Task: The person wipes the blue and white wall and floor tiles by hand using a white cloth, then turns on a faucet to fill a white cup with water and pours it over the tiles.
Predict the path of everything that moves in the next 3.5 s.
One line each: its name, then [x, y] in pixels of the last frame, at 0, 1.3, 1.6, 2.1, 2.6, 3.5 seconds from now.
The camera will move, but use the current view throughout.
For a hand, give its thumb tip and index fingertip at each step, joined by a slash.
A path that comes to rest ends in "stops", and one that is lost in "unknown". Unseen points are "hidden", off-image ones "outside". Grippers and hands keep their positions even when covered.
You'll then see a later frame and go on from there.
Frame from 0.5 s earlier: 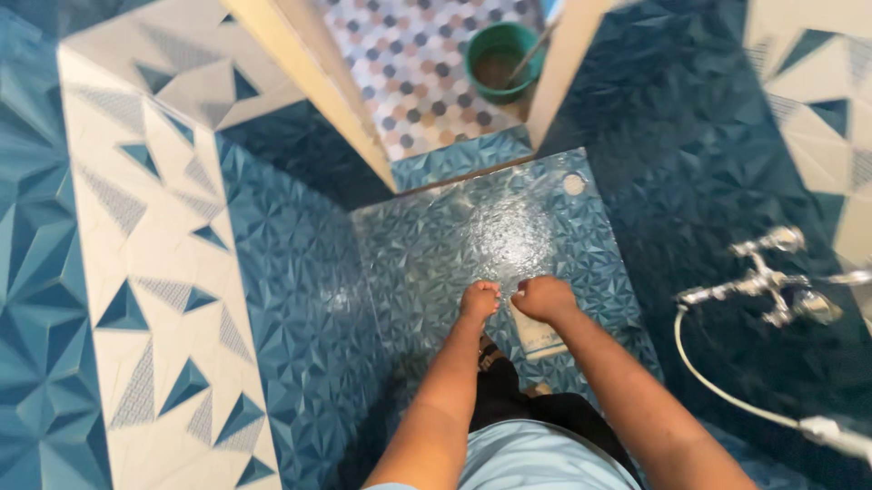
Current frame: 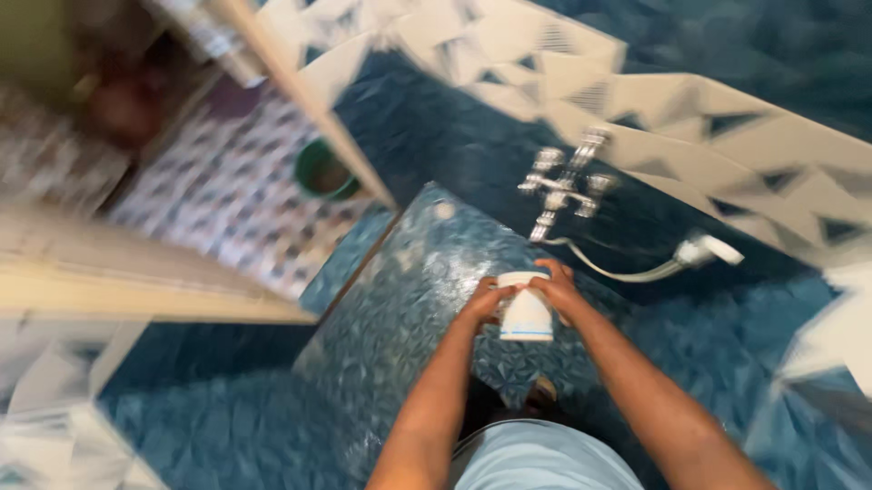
white plastic cup with blue stripe: [525, 306] outside hidden hidden hidden hidden
left hand: [518, 288]/[499, 282] [591, 316]/[593, 316] [493, 283]/[494, 282] [289, 272]/[290, 271] [205, 212]/[196, 207] [64, 120]/[58, 117]
right hand: [528, 284]/[539, 266] outside [537, 281]/[563, 262] [308, 283]/[299, 263] [210, 211]/[193, 189] [87, 120]/[74, 108]

